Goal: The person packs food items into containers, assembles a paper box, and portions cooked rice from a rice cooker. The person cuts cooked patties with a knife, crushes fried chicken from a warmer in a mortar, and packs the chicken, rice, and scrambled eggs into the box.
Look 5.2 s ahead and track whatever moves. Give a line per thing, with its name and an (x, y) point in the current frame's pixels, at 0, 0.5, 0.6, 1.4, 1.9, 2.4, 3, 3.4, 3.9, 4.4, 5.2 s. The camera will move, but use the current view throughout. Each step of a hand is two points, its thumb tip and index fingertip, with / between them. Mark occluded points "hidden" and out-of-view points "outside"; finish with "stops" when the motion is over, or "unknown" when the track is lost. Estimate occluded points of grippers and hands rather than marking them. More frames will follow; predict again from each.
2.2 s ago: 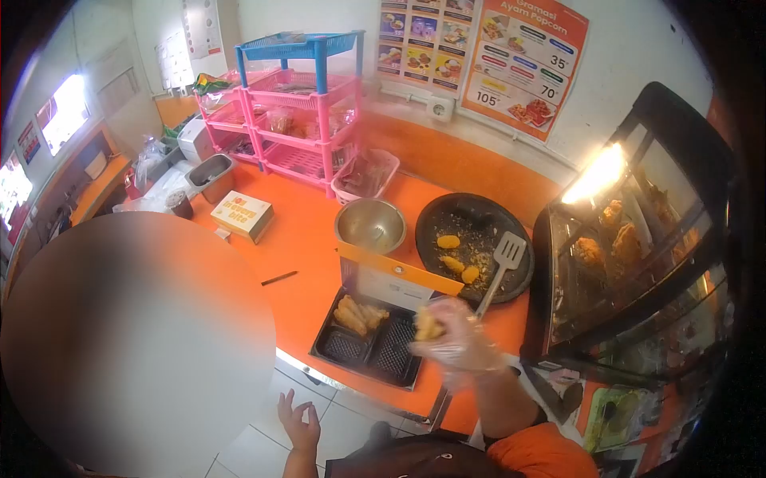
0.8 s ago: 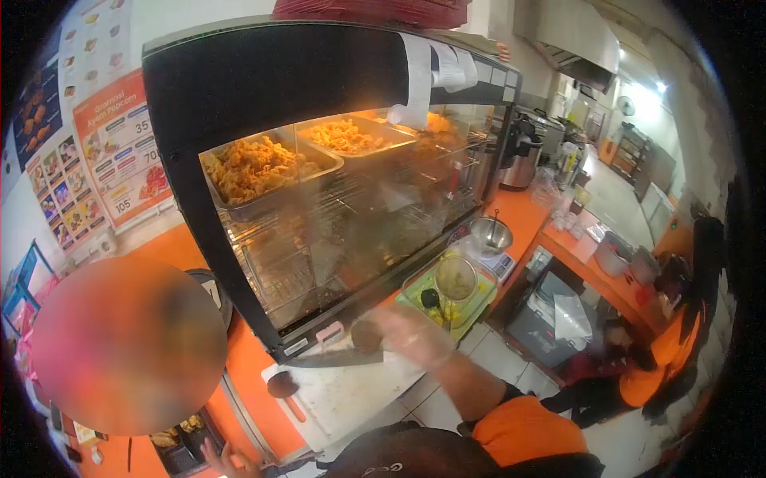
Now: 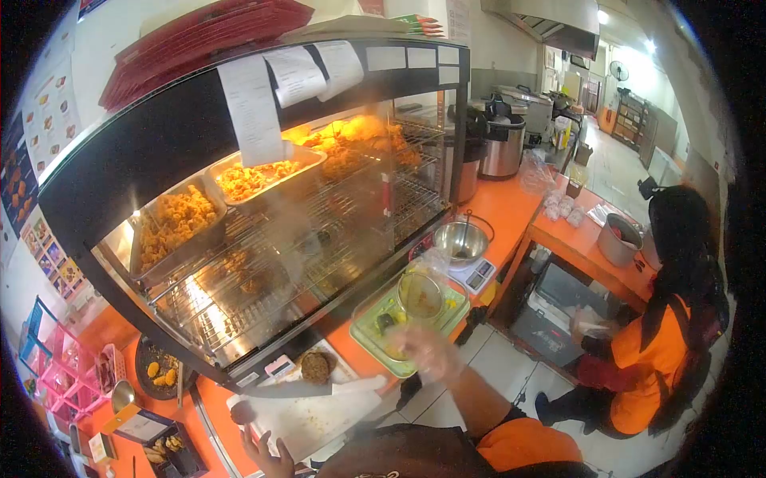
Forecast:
metal mesh strainer: (420, 294) (277, 382) (235, 414) (156, 353) stops
small black scoop: (385, 323) (385, 323) (385, 323) (385, 323) (385, 323) (387, 319) (434, 275) (431, 277) (418, 288) (395, 314) (377, 323)
left hand: (279, 440)/(266, 432) (272, 450)/(261, 443) (265, 456)/(254, 450) unknown
right hand: (399, 353)/(395, 343) (449, 421)/(414, 422) (404, 444)/(372, 451) unknown

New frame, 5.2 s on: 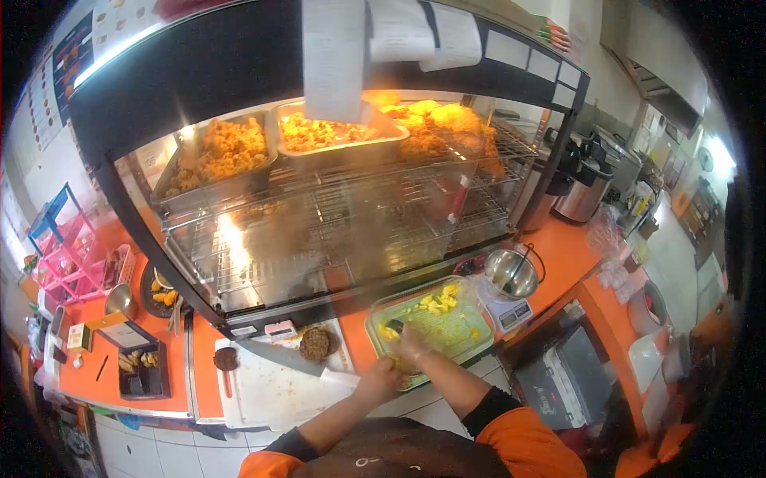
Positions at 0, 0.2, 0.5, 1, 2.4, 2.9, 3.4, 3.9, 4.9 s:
small black scoop: (396, 326) (396, 328) (402, 316) (176, 375) (340, 333) (406, 326) stops
portion of scrambled egg: (388, 331) (388, 330) (393, 311) (153, 377) (131, 386) (131, 386) (131, 386) (131, 386) hidden
left hand: (406, 380)/(400, 376) (406, 379)/(400, 376) (349, 388)/(343, 372) (165, 441)/(151, 438) (147, 395)/(135, 389) (275, 145)/(238, 114) outside (632, 151)/(640, 107) (400, 423)/(390, 416)
right hand: (378, 337)/(399, 325) (378, 343)/(396, 331) (386, 330)/(397, 332) (159, 391)/(167, 387) (317, 355)/(320, 347) (442, 364)/(448, 344) (497, 382)/(503, 368) (506, 427)/(516, 416) outside

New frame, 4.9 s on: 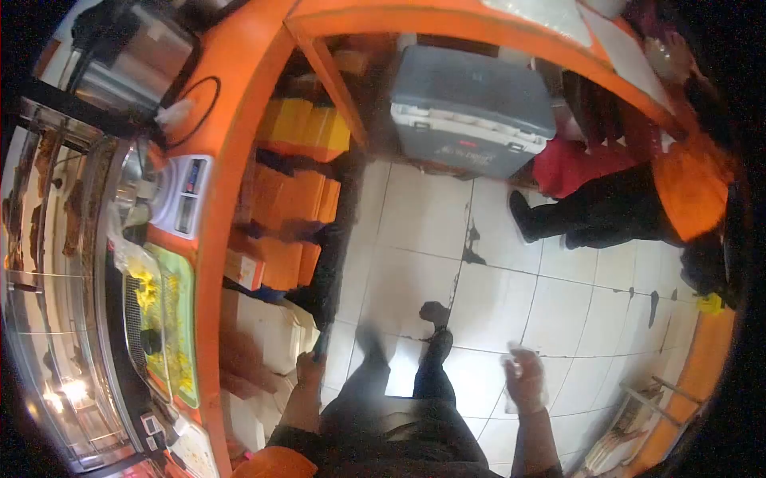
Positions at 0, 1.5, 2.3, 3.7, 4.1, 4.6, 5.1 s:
stack of orange and navy paper boxes: (287, 203) (297, 205) (340, 258) hidden hidden hidden hidden
left hand: (327, 356)/(316, 355) (285, 237)/(291, 231) (330, 291)/(335, 280) unknown
right hand: (505, 362)/(509, 352) (454, 332)/(459, 327) (461, 341)/(466, 334) (307, 446)/(297, 430) (282, 431)/(278, 413) (257, 399)/(253, 385) (269, 398)/(269, 380)

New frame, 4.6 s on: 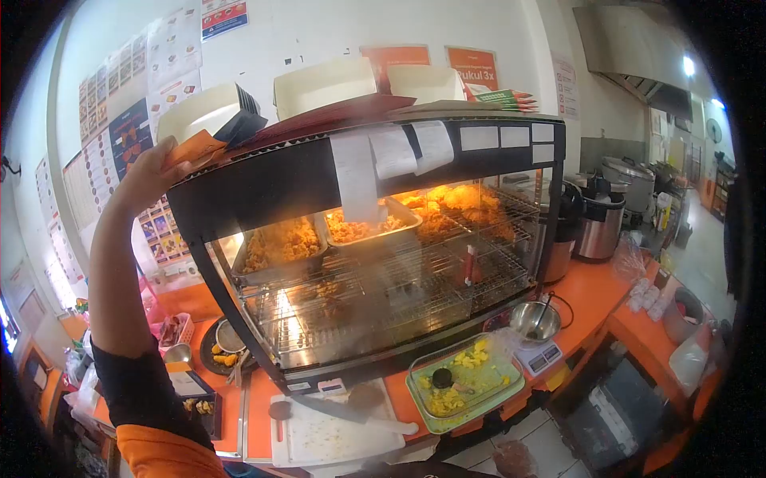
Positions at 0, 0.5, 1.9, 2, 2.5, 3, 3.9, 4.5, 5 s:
paper box with white interior: hidden hidden (643, 322) (642, 325) (636, 331) (648, 292) (647, 291) (648, 300) (648, 300)
rice cooker lid: (570, 201) (570, 201) (570, 201) (570, 201) (570, 201) (570, 201) (570, 201) (562, 188) (557, 170)
left hand: (183, 163)/(173, 158) (190, 161)/(188, 154) (600, 362)/(599, 357) (606, 359)/(606, 356) (638, 287)/(643, 283) (630, 275)/(633, 266) (633, 301)/(630, 306) (581, 214)/(585, 191) (581, 177)/(574, 146)
right hand: (496, 454)/(495, 448) (495, 459)/(499, 452) (599, 457)/(605, 448) (617, 429)/(620, 417) (636, 353)/(636, 347) (651, 313)/(646, 310) (684, 330)/(684, 333) (680, 316)/(682, 313) (669, 288)/(670, 284)

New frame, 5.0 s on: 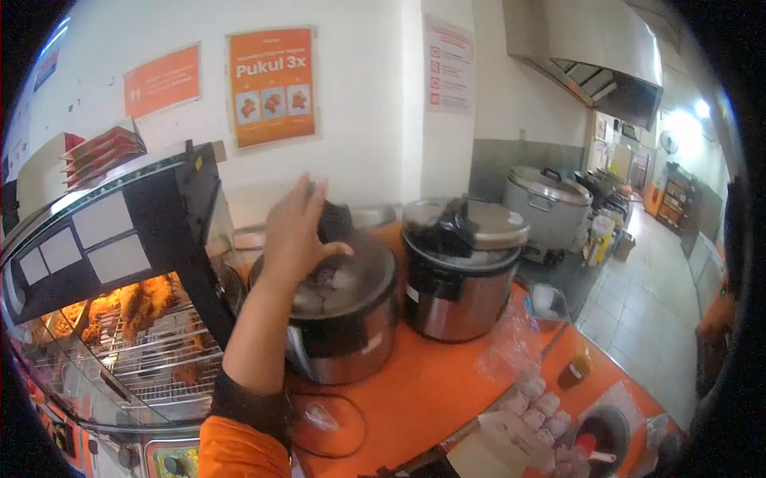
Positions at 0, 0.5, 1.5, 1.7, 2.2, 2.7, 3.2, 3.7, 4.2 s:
paper box with white interior: (497, 451) (497, 451) (497, 451) (497, 451) (497, 451) (497, 451) (497, 451) (497, 451) outside
rice cooker lid: (317, 225) (317, 227) (320, 253) (320, 264) stops
white rice ball: hidden hidden (463, 412) outside outside outside outside outside outside
left hand: (343, 249)/(320, 182) (347, 250)/(322, 181) (353, 306)/(339, 249) (435, 392)/(426, 345) outside outside (411, 455)/(424, 467) (448, 470)/(454, 474) outside
right hand: (549, 463)/(557, 451) (329, 294)/(321, 284) (484, 407)/(467, 390) outside/(505, 466) outside outside outside (466, 474)/(486, 446) outside/(458, 470)

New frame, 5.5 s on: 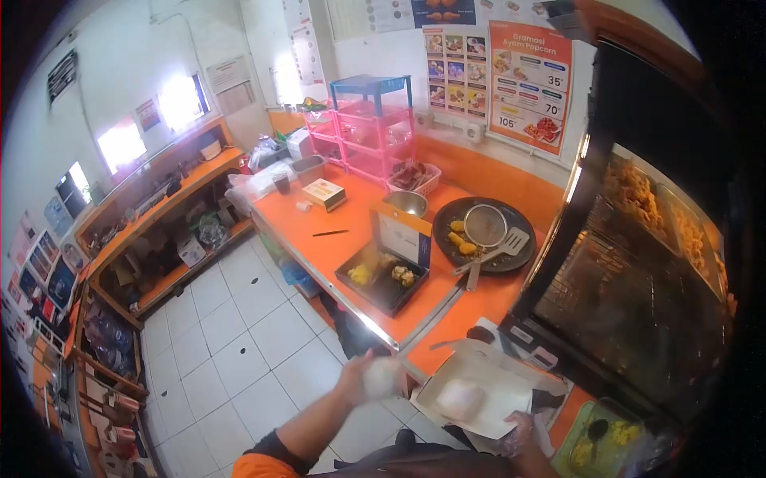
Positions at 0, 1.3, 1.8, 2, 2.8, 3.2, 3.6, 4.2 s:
paper box with white interior: (479, 392) (423, 337) (392, 277) (396, 273) stops
white rice ball: (383, 378) (358, 271) (341, 258) stops
paper-wrapped rice portion: (461, 399) (408, 349) (380, 285) stops
black compartment meal box with orange lid: (383, 275) (383, 275) (339, 246) stops
brown cooked patty: hidden (547, 382) (547, 382) (547, 382) (543, 392) (473, 382) (474, 378) (476, 377)
left hand: (371, 352)/(395, 359) (348, 293)/(350, 285) (334, 282)/(335, 267) (357, 306)/(360, 290) (419, 356)/(425, 350) (458, 399)/(467, 369) (461, 397)/(477, 364) (435, 373)/(445, 345)
right hand: (502, 422)/(503, 418) (432, 380)/(436, 369) (410, 291)/(432, 287) (421, 315)/(439, 303) (542, 382)/(558, 378) (490, 386)/(509, 378) (502, 387)/(509, 383) (479, 371)/(485, 376)

